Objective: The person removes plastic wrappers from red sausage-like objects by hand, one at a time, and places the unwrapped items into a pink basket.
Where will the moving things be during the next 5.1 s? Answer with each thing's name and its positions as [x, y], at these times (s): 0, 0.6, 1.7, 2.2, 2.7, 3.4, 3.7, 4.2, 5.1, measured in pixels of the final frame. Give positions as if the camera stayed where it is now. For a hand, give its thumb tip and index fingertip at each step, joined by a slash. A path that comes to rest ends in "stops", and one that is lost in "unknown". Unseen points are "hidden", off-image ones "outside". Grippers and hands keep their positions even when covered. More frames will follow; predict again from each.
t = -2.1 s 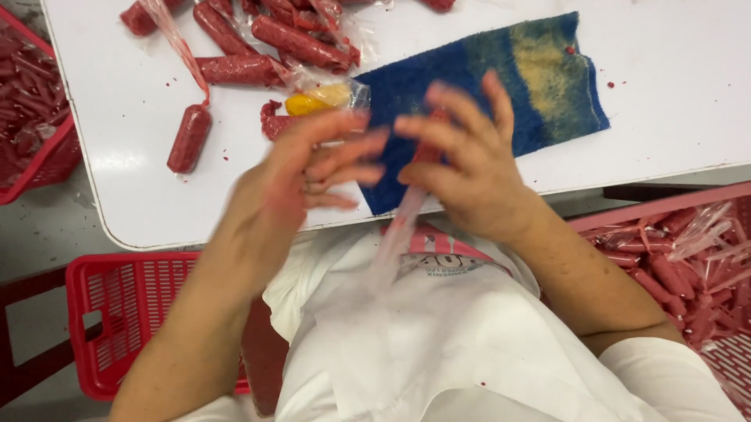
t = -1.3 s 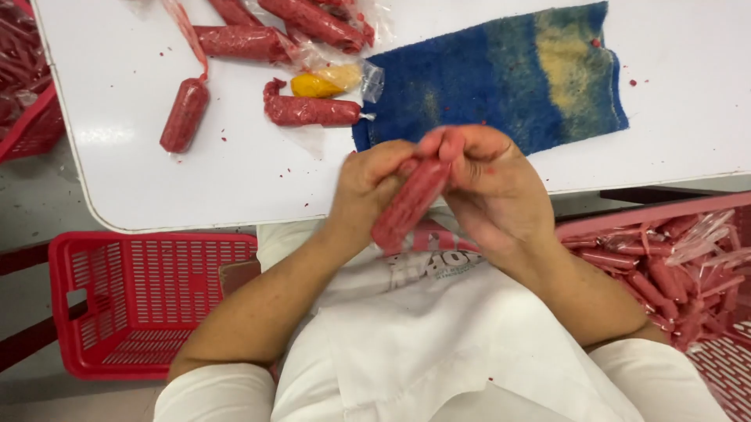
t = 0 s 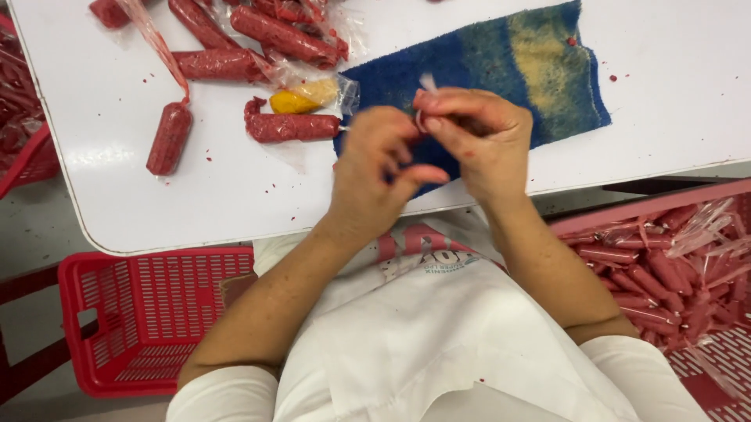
red sausage in clear plastic wrapper: [425, 111] [552, 280] hidden hidden hidden hidden hidden hidden hidden
red sausage in clear plastic wrapper: [295, 127] [295, 127] [365, 130] [395, 133] [401, 137] [407, 142] [425, 200] [392, 180] [423, 166]
left hand: [436, 163]/[399, 125] [349, 153]/[363, 153] outside [394, 24]/[425, 60] [412, 56]/outside [366, 205]/[390, 223] [383, 266]/[390, 270] [422, 177]/[432, 191] [440, 184]/[409, 161]
right hand: [423, 124]/[434, 101] [528, 269]/[511, 252] [417, 77]/[417, 94] [409, 108]/[422, 128] [412, 65]/[382, 16] [391, 185]/[384, 177] [427, 255]/[415, 266] [438, 153]/[441, 144] [428, 173]/[415, 157]

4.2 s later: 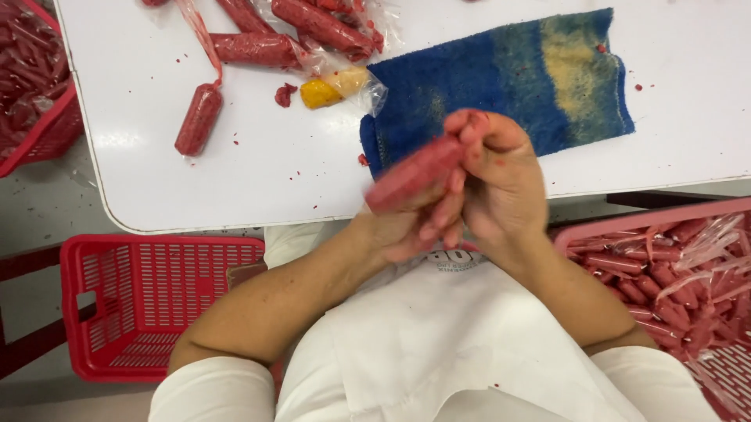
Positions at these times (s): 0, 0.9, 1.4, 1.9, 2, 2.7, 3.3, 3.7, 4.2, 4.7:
red sausage in clear plastic wrapper: [414, 173] [446, 162] [483, 162] hidden hidden hidden hidden hidden hidden hidden
red sausage in clear plastic wrapper: [252, 49] [252, 49] [252, 49] [269, 35] [270, 6] [491, 150] [431, 151] [414, 151] [423, 274] [426, 117]
left hand: [451, 170]/[458, 184] [469, 178]/[438, 154] [485, 167]/[508, 178] [248, 39]/[268, 14] [270, 20]/outside [468, 170]/[456, 108] [496, 186]/[511, 197] [382, 223]/[395, 237] [418, 232]/[430, 226] [457, 176]/[448, 203]
right hand: [470, 146]/[473, 138] [456, 167]/[444, 150] [456, 151]/[458, 123] [619, 280]/[623, 242] [578, 276]/[575, 232] [554, 69]/[527, 109] [474, 200]/[425, 171] [387, 222]/[380, 216] [491, 246]/[478, 247] [470, 152]/[467, 163]

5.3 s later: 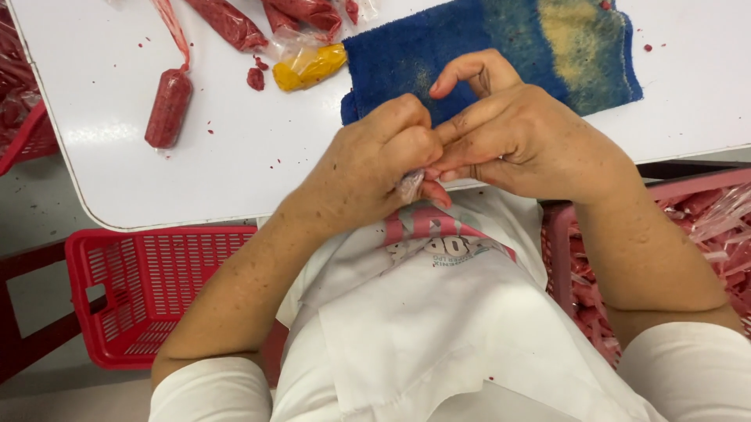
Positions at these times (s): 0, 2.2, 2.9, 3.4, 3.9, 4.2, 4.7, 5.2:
red sausage in clear plastic wrapper: [305, 8] [363, 112] [363, 150] [164, 77] outside outside [441, 89] [424, 166]
left hand: [445, 180]/[432, 161] [372, 124]/[381, 114] [369, 160]/[367, 147] [160, 54]/outside [129, 11]/outside outside [176, 213]/[235, 47] [388, 187]/[381, 203]
right hand: [442, 171]/[430, 178] [467, 114]/[434, 23] [406, 130]/[403, 72] [357, 102]/outside outside outside/[233, 33] [415, 118]/[433, 112] [458, 209]/[446, 221]

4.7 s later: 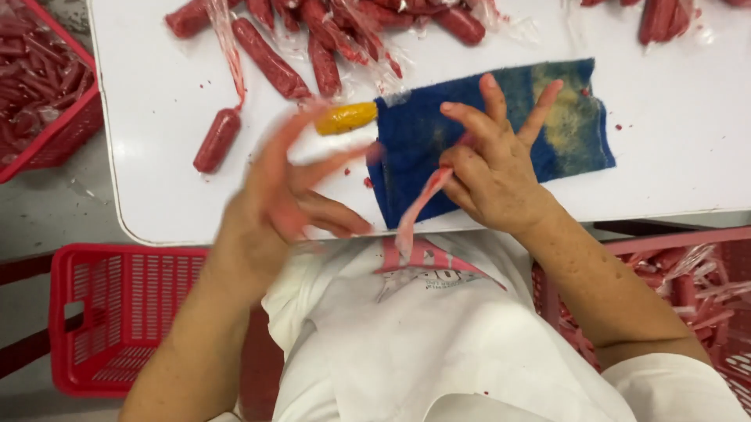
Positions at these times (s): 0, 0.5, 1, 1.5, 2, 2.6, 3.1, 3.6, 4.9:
red sausage in clear plastic wrapper: [462, 150] [445, 211] [435, 152] [456, 188] [440, 167] [482, 172] [610, 257] hidden hidden
red sausage in clear plastic wrapper: [270, 59] [270, 59] [270, 59] [270, 59] [270, 59] [270, 59] [270, 59] [298, 18] [411, 207]
left hand: [289, 232]/[313, 108] [414, 225]/[404, 238] [460, 188]/[442, 215] [472, 216]/[447, 186] [456, 205]/[434, 149] [471, 180]/[475, 167] [262, 75]/[265, 73] [316, 42]/[314, 42] [403, 221]/[385, 223]
right hand: [437, 169]/[449, 166] [473, 247]/[459, 257] [487, 170]/[478, 172] [465, 189]/[447, 197] [455, 172]/[463, 159] [456, 185]/[485, 158] [592, 247]/[578, 248] [459, 261]/[443, 214] [444, 166]/[466, 170]

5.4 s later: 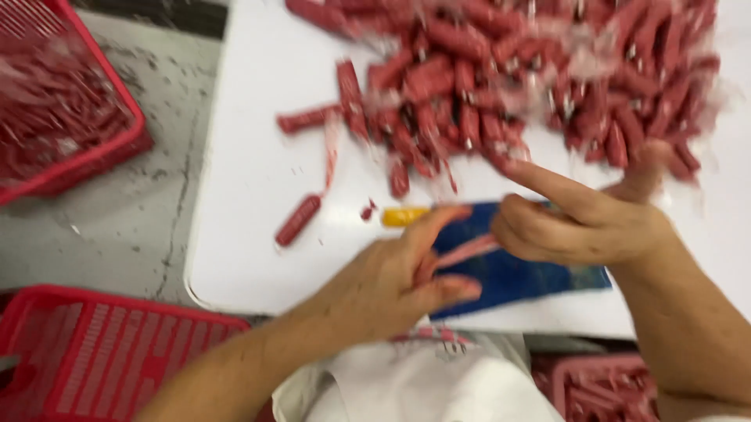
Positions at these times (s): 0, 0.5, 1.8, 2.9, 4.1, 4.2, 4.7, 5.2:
red sausage in clear plastic wrapper: [427, 267] [379, 212] [518, 411] [509, 295] hidden hidden hidden hidden
red sausage in clear plastic wrapper: hidden hidden hidden hidden [487, 44] [506, 60] [484, 247] [500, 257]
left hand: [473, 287]/[466, 213] [401, 214]/[401, 215] [502, 374]/[479, 382] [519, 314]/[491, 286] [469, 45]/[476, 37] [491, 80]/[502, 68] [520, 293]/[513, 218] [504, 199]/[488, 178]
right hand: [492, 238]/[503, 215] outside [557, 414]/outside [511, 296]/[495, 290] [577, 396]/[573, 356] [558, 353]/[549, 320] [539, 225]/[510, 209] [562, 268]/[561, 262]

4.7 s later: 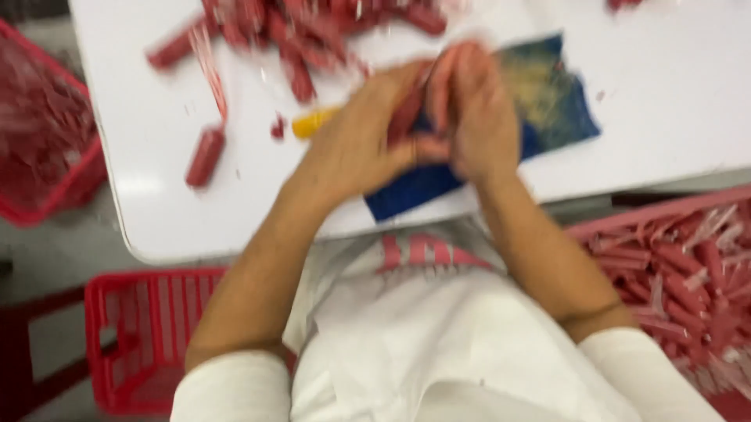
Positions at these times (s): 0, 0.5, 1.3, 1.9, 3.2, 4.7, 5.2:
red sausage in clear plastic wrapper: [407, 111] [426, 118] [459, 129] [436, 264] [430, 143] hidden hidden
red sausage in clear plastic wrapper: hidden hidden hidden hidden hidden [436, 121] [431, 144]
left hand: [447, 154]/[428, 61] [454, 45]/[427, 24] [351, 217]/[396, 88] [412, 224]/[424, 228] [447, 181]/[435, 148] unknown
right hand: [468, 60]/[446, 55] [527, 112]/[524, 104] [436, 131]/[430, 154] [490, 254]/[481, 266] [432, 157]/[434, 145] [463, 31]/[440, 55] [452, 137]/[421, 142]

